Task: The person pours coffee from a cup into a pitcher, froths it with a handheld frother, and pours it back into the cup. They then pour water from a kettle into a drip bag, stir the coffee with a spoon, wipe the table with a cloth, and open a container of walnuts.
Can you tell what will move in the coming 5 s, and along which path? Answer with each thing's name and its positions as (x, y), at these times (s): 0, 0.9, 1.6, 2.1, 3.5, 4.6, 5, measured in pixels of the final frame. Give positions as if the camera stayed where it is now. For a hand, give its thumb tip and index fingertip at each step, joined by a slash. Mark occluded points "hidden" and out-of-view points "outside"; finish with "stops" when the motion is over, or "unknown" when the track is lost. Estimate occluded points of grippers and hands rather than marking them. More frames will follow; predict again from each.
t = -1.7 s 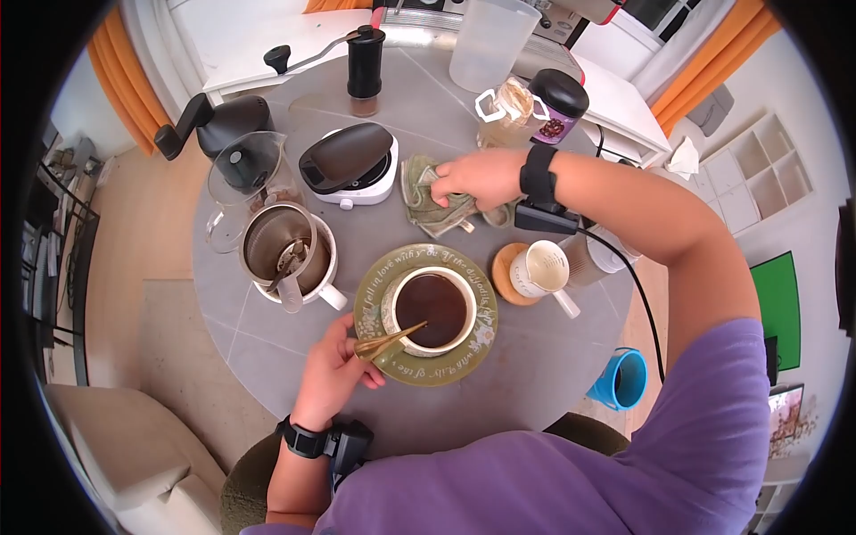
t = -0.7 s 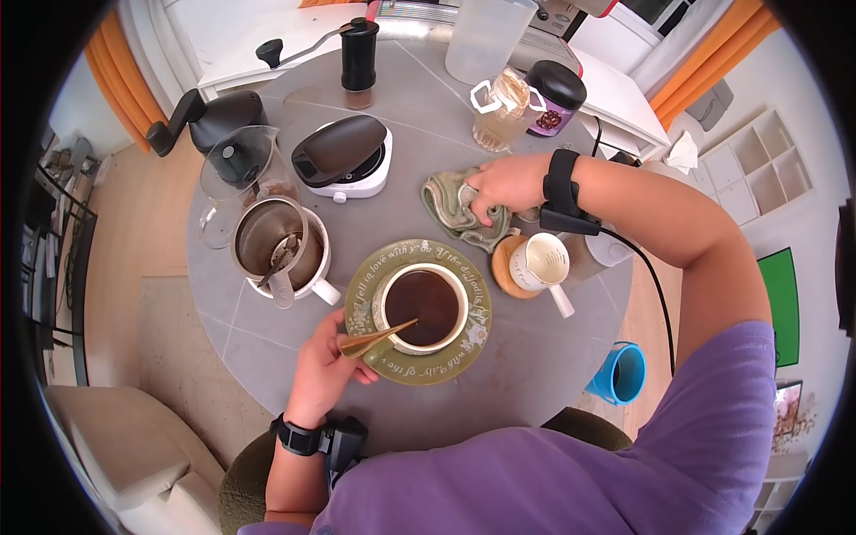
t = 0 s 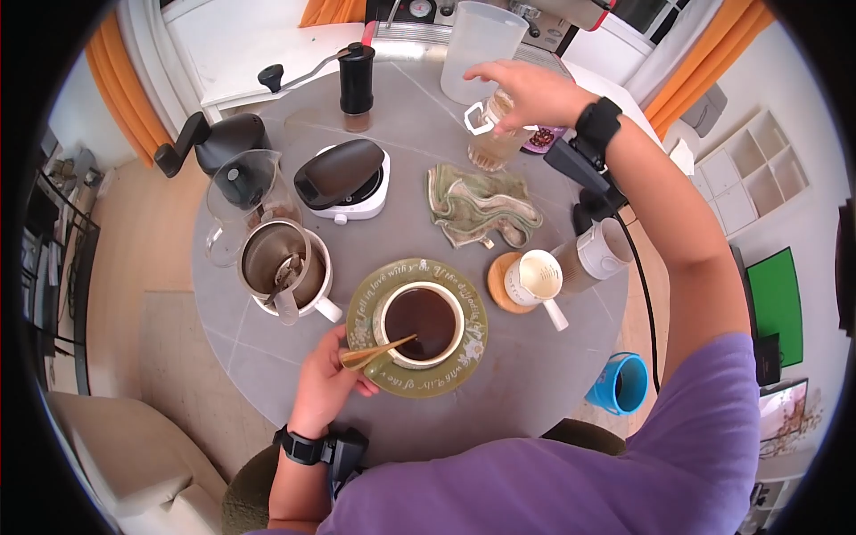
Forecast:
ribbed glass with drip bag: (494, 134) (473, 127) (426, 129) stops
right hand: (503, 128)/(470, 84) (486, 139)/(457, 76) (440, 134)/(404, 76) (467, 139)/(459, 85) (511, 212)/(484, 178) (615, 278)/(594, 229) (594, 226)/(565, 163)

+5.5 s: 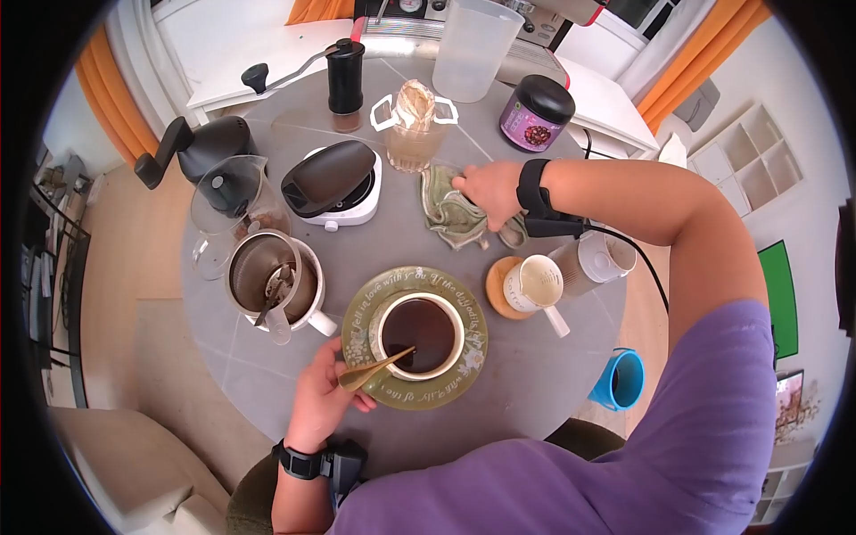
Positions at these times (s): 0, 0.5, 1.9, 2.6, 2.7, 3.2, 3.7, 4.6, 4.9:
green cloth: (461, 210) (477, 158) (446, 213) (430, 228) (425, 234) (410, 264) (421, 290) (455, 396) (488, 414)
green saucer with lettering: (415, 340) (414, 339) (416, 341) (414, 377) (413, 387) (391, 409) (372, 427) (377, 408) (405, 386)
patterned coffee cup with green handle: (417, 336) (417, 336) (417, 338) (417, 375) (416, 387) (387, 410) (359, 430) (363, 407) (402, 381)
gold spoon: (373, 368) (373, 368) (373, 368) (373, 368) (378, 424) (340, 459) (298, 488) (295, 467) (332, 433)
left hand: (359, 369)/(353, 339) (361, 378)/(352, 339) (355, 366)/(355, 339) (364, 405)/(363, 377) (364, 414)/(362, 386) (330, 441)/(327, 410) (295, 461)/(291, 422) (288, 446)/(285, 408) (326, 425)/(323, 386)
right hand: (496, 234)/(465, 193) (506, 168)/(479, 143) (455, 233)/(448, 222) (446, 252)/(432, 226) (445, 257)/(432, 228) (443, 289)/(415, 258) (451, 309)/(406, 290) (463, 391)/(453, 386) (515, 409)/(499, 406)

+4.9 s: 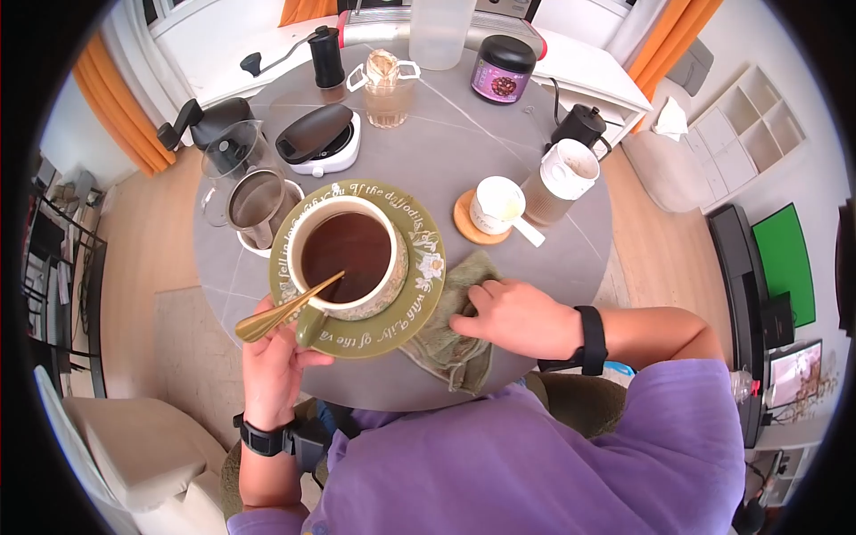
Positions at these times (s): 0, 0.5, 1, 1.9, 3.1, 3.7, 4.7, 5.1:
green cloth: (457, 328) (465, 312) (553, 274) (476, 318) (289, 314) (235, 290) (219, 254) (226, 256)
green saucer with lettering: (357, 270) (384, 238) (382, 232) (391, 229) (398, 222) stops
patterned coffee cup with green handle: (349, 257) (377, 224) (379, 218) (392, 215) (397, 209) stops
gold spoon: (288, 308) (325, 257) (338, 243) (358, 231) (365, 226) stops
left hand: (292, 319)/(296, 287) (328, 280)/(337, 257) (336, 267)/(343, 247) (349, 258)/(356, 236) (354, 371)/(323, 326) (251, 328)/(243, 293) (205, 237)/(196, 218) (213, 215)/(212, 204)
right hand: (486, 324)/(468, 320) (499, 306)/(475, 294) (585, 284)/(566, 257) (504, 348)/(484, 295) (336, 357)/(310, 323) (474, 326)/(458, 319) (611, 239)/(599, 232) (588, 211)/(592, 186)

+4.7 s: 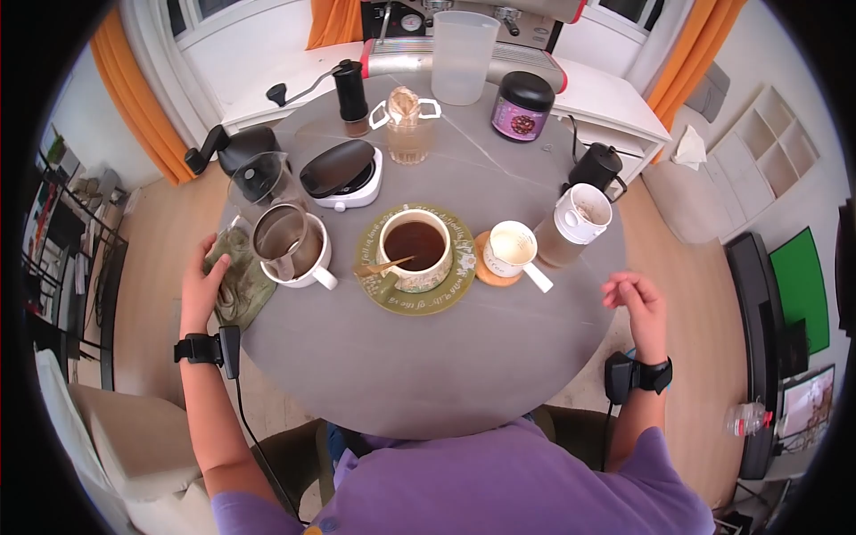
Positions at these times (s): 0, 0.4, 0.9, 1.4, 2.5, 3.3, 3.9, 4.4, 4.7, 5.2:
glass with white dripper: (574, 223) (574, 223) (575, 225) (564, 211) (533, 185) (533, 185) (533, 185) (516, 174) (495, 172) (491, 181)
left hand: (228, 261)/(220, 241) (237, 240)/(236, 229) (241, 238)/(242, 228) stops
right hand: (621, 284)/(610, 277) (601, 253)/(607, 228) (563, 266)/(573, 238) (551, 254)/(562, 229) (585, 224)/(594, 194) (568, 226)/(575, 201) (548, 219)/(568, 171) (513, 197)/(528, 146) (498, 198)/(503, 139) (434, 123)/(406, 56)

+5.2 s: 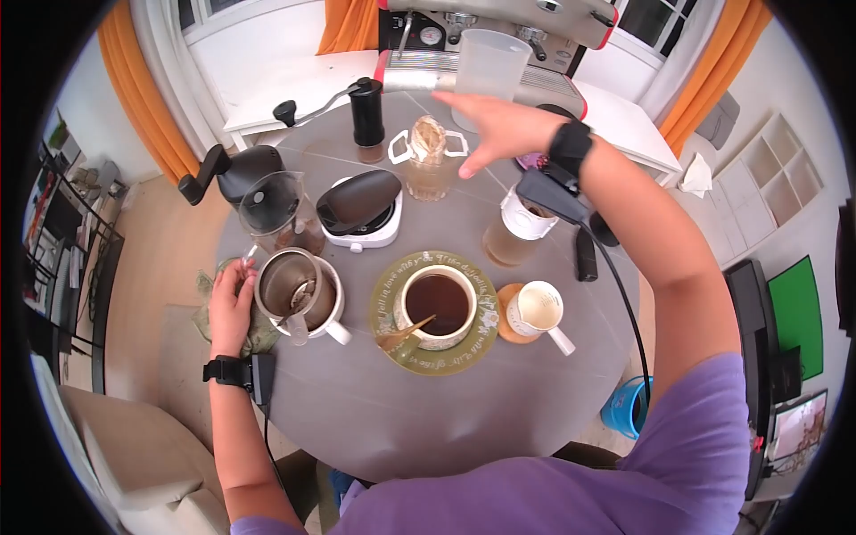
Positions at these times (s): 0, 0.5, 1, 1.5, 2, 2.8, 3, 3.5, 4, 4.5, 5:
green saucer with lettering: (435, 313) (435, 313) (435, 313) (435, 313) (435, 313) (435, 313) (435, 313) (435, 313) (435, 313) (432, 315) (422, 334)
patterned coffee cup with green handle: (436, 306) (436, 306) (436, 306) (436, 306) (436, 306) (436, 306) (436, 306) (436, 306) (436, 306) (437, 306) (423, 327)
ribbed glass with drip bag: (428, 159) (420, 165) (427, 164) (440, 166) (448, 165) (458, 162) stops
left hand: (250, 277)/(249, 264) (251, 278)/(250, 263) (250, 280)/(249, 263) (250, 279)/(249, 262) (252, 278)/(251, 262) (249, 276)/(248, 262) (248, 277)/(247, 260) (236, 289)/(224, 253) (356, 377)/(363, 360) (390, 345)/(397, 335) (378, 366)/(386, 351)
right hand: (467, 168)/(439, 85) (441, 177)/(401, 110) (447, 181)/(406, 116) (457, 178)/(415, 125) (467, 186)/(433, 115) (536, 230)/(514, 177) (542, 232)/(532, 175) (551, 333)/(560, 309) (571, 349)/(582, 311) (539, 332)/(542, 300) (536, 325)/(531, 303)

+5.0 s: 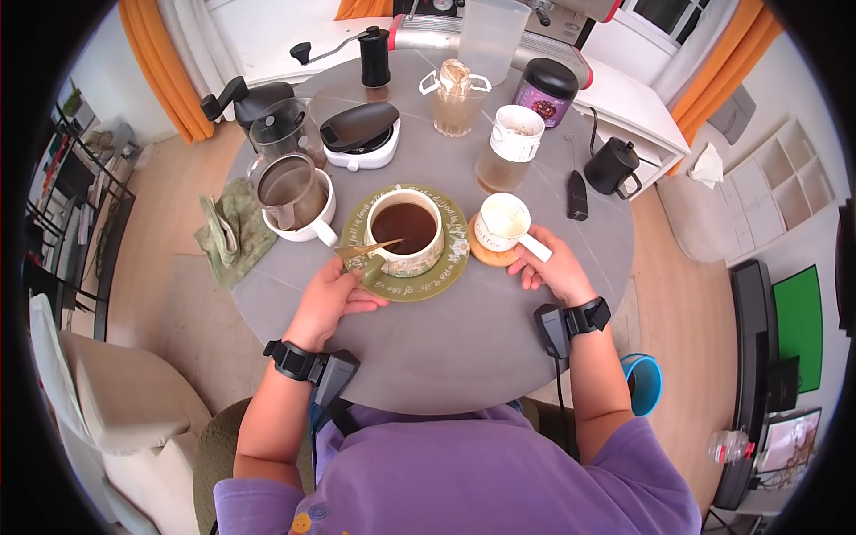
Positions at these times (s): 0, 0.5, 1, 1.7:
gold spoon: (369, 249) (369, 249) (353, 253) (453, 216)
small white pitcher with handle: (502, 222) (476, 234) stops
round wooden coaster: (494, 239) (479, 255) stops
left hand: (358, 268)/(369, 260) (353, 273)/(366, 264) (353, 285)/(350, 262) (363, 273)/(375, 269)
right hand: (519, 247)/(517, 230) (554, 260)/(558, 232) (365, 258)/(362, 240) (464, 206)/(458, 205)

